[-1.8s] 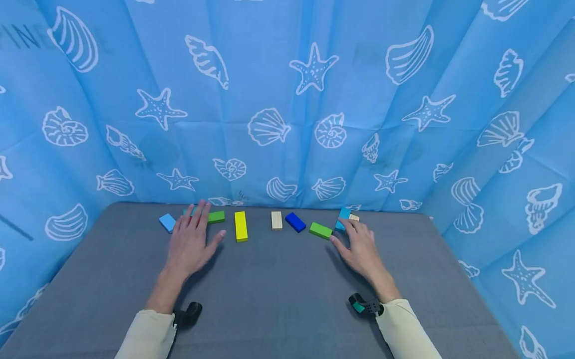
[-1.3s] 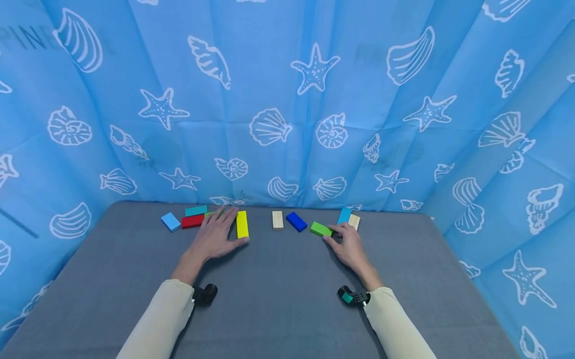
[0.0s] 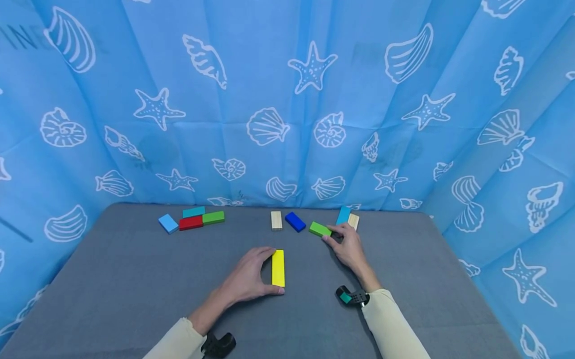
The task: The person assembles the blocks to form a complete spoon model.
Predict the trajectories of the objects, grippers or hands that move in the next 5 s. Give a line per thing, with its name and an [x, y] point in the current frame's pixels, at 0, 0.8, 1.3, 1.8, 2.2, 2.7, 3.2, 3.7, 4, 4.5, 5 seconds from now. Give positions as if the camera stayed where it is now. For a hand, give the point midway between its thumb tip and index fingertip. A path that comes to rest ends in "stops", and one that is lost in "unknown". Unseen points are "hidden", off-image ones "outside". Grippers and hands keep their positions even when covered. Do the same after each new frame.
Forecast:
green block: [320, 229] [321, 231] [293, 235] [276, 244] stops
dark blue block: [296, 221] [296, 221] [296, 221] [296, 221] [296, 221] [296, 221] [296, 221] [295, 225] [297, 226] [292, 267] [282, 299]
left hand: [286, 269] [284, 263] [284, 263] [284, 263] [284, 263] [282, 258] [282, 258] unknown
right hand: [331, 232] [332, 231] [304, 235] [286, 243] [288, 245] [291, 242] [303, 219] [299, 224] [301, 226] [294, 266] [284, 297]

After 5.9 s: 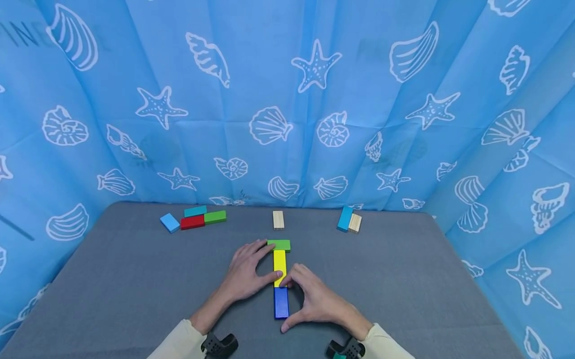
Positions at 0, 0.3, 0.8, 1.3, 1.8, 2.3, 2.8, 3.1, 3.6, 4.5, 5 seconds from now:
natural wood block: [355, 222] [355, 222] [355, 222] [354, 226] [311, 263] [287, 322] [282, 334] stops
right hand: [285, 305] [300, 278] [358, 225] [358, 226] [313, 263] [290, 321] [285, 335] [282, 336] [284, 334] [348, 220] [350, 227]

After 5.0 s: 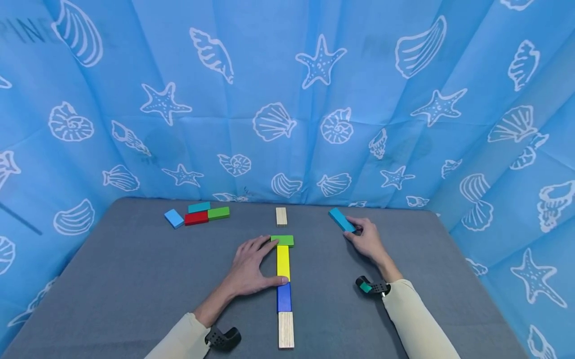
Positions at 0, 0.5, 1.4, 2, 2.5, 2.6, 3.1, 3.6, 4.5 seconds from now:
long cyan-blue block: [342, 220] [341, 221] [280, 229] stops
natural wood block: [281, 215] [281, 215] [281, 215] [281, 215] [282, 216] [282, 215] [280, 213] [266, 216] [265, 217]
right hand: [353, 224] [354, 227] [297, 230] [297, 226] [287, 214] [288, 214] [286, 213] [273, 216] [276, 213]

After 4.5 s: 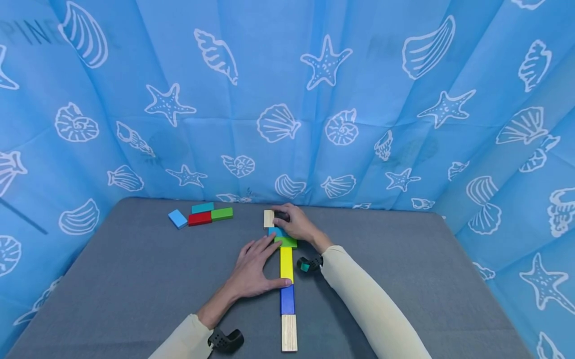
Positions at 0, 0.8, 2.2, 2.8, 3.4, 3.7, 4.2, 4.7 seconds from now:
light blue block: [177, 218] [177, 218] [177, 218] [179, 216] [255, 214] [285, 215] [297, 217] [298, 217]
right hand: [279, 214] [296, 264] unknown

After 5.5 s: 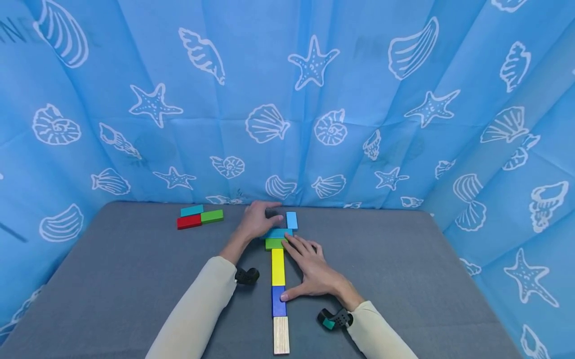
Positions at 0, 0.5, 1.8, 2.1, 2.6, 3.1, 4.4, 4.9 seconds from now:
red block: [189, 221] [189, 221] [218, 212] [258, 214] [276, 220] stops
left hand: [286, 211] [229, 209] [221, 214] [261, 215] [280, 218] [279, 222] [217, 213] [217, 215]

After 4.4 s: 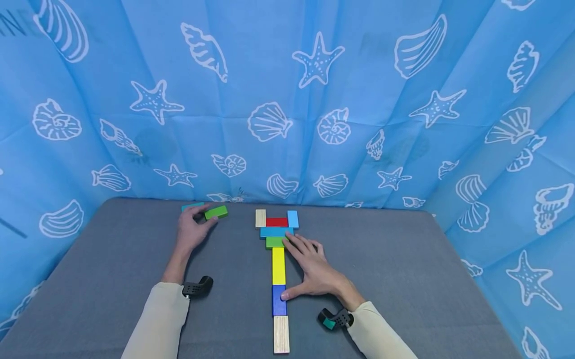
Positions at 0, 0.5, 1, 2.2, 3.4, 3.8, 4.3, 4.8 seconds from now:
green block: [216, 212] [216, 213] [244, 207] [276, 213] stops
teal block: [190, 206] [190, 206] [190, 206] [190, 206] [192, 208] [220, 206] [272, 203] [276, 204]
left hand: [218, 211] [218, 214] [247, 209] [280, 212] [195, 207] [223, 207] [275, 202] [279, 202]

